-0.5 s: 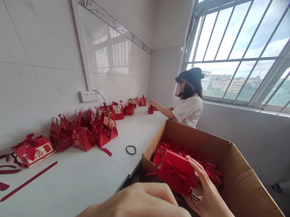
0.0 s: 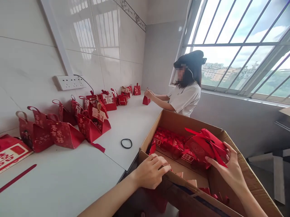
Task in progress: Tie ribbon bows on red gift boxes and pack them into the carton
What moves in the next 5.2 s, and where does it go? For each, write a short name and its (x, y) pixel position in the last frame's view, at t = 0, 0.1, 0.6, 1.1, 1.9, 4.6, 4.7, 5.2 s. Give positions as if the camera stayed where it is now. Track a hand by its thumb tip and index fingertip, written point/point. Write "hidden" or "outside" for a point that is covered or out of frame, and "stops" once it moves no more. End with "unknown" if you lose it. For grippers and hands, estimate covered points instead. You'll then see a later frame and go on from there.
red gift box with ribbon bow: (208, 148) (207, 150) (180, 144) (172, 139) (166, 134) hidden hidden hidden
left hand: (165, 176)/(172, 172) (161, 172)/(167, 163) (157, 172)/(162, 162) (157, 172)/(162, 165) (158, 160)/(159, 165) (147, 168)/(151, 150) (147, 167)/(151, 151) (115, 171)/(122, 157)
right hand: (206, 156)/(221, 143) (206, 153)/(219, 141) (182, 144)/(186, 136) (173, 139)/(178, 131) (167, 129)/(168, 129) unknown

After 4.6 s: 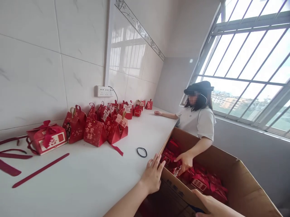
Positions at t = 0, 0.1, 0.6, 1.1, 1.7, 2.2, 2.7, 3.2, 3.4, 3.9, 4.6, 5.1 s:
triangular red box with gold loop and tag: (121, 127) (121, 127) (121, 127) (121, 127) (121, 127) (121, 127) (121, 127) (122, 128) (119, 128) (134, 124) (130, 138) (132, 122)
left hand: (160, 178)/(164, 161) (159, 178)/(165, 162) (135, 172)/(142, 160) unknown

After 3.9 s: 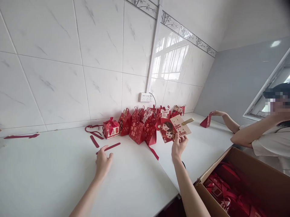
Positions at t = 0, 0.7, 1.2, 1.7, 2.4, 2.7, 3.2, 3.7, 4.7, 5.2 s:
triangular red box with gold loop and tag: (173, 129) (168, 142) (171, 126) (162, 130) (155, 132) (154, 132) stops
long red ribbon: (154, 153) (154, 153) (154, 153) (154, 153) (154, 153) (154, 153) (154, 153) (155, 153) (164, 127) (155, 92)
right hand: (178, 133)/(180, 133) (174, 139)/(169, 139) (175, 129)/(178, 129) (164, 131)/(167, 130) (159, 132)/(161, 132) (159, 132)/(161, 131) (159, 134)/(165, 128) (151, 151)/(154, 149) (168, 126)/(171, 129) (158, 88)/(158, 91)

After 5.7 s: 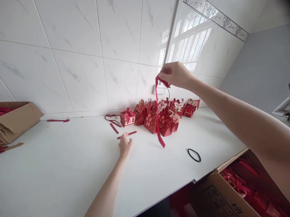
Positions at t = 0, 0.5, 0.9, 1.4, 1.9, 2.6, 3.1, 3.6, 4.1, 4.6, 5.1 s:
long red ribbon: (157, 99) (134, 91) (118, 128) (116, 132) (118, 131) (118, 131) (118, 131) (118, 131) (118, 131) (118, 131) hidden
red box with wedding couple picture: (179, 107) (179, 107) (179, 107) (179, 107) (179, 107) (179, 107) (177, 108) (187, 106) (193, 139) (154, 137) (152, 139)
left hand: (130, 139)/(129, 134) (129, 140)/(127, 134) (130, 140)/(128, 134) (125, 140)/(125, 136) (123, 138)/(123, 135) (131, 139)/(130, 141) (132, 141)/(131, 145) (134, 140)/(134, 142) (160, 145)/(162, 140) (148, 121)/(150, 116) (150, 116)/(146, 120)
right hand: (159, 77)/(160, 80) (133, 71)/(132, 74) (130, 114)/(132, 115) (125, 138)/(125, 135) (125, 131)/(130, 132) (180, 114)/(180, 116) (181, 106)/(180, 102) (191, 101)/(192, 100) (189, 122)/(185, 119) (151, 121)/(148, 120) (149, 118)/(149, 123)

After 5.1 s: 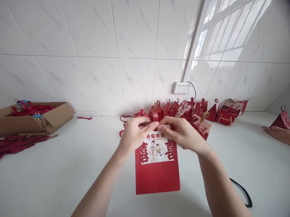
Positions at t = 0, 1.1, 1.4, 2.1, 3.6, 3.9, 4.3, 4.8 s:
red box with wedding couple picture: (157, 160) (163, 163) (165, 163) (173, 177) (171, 175) (173, 180) (173, 172) (165, 160)
left hand: (160, 123)/(157, 127) (162, 123)/(159, 129) (161, 122)/(156, 136) (162, 124)/(160, 136) (166, 136)/(163, 133) (166, 130)/(161, 131) (165, 132)/(163, 134) (159, 124)/(168, 136)
right hand: (159, 127)/(159, 132) (165, 132)/(166, 135) (166, 131)/(171, 136) (169, 143)/(172, 147) (193, 135)/(178, 138) (171, 141)/(170, 136) (175, 135)/(174, 136) (173, 133)/(172, 138)

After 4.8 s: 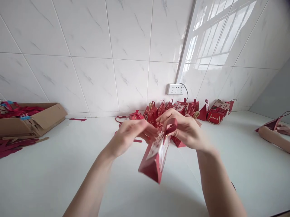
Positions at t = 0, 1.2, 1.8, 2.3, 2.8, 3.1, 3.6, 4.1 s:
red box with wedding couple picture: (156, 155) (160, 152) (166, 162) (163, 159) (162, 159) (161, 175) (232, 195) hidden
left hand: (152, 123)/(161, 134) (164, 131)/(160, 134) (154, 127)/(165, 128) (155, 125)/(160, 134) (165, 140)/(163, 146) (173, 156)/(167, 159) (175, 170)/(167, 169) outside
right hand: (165, 131)/(164, 136) (168, 126)/(160, 120) (172, 128)/(165, 125) (170, 128)/(166, 128) (173, 143)/(174, 137) (167, 145)/(179, 161) (272, 159)/(267, 159) unknown

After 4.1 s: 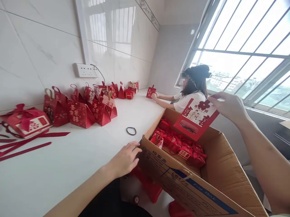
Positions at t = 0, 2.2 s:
left hand: (136, 157)/(141, 152) (146, 157)/(145, 156)
right hand: (209, 98)/(209, 100) (151, 120)/(154, 123)

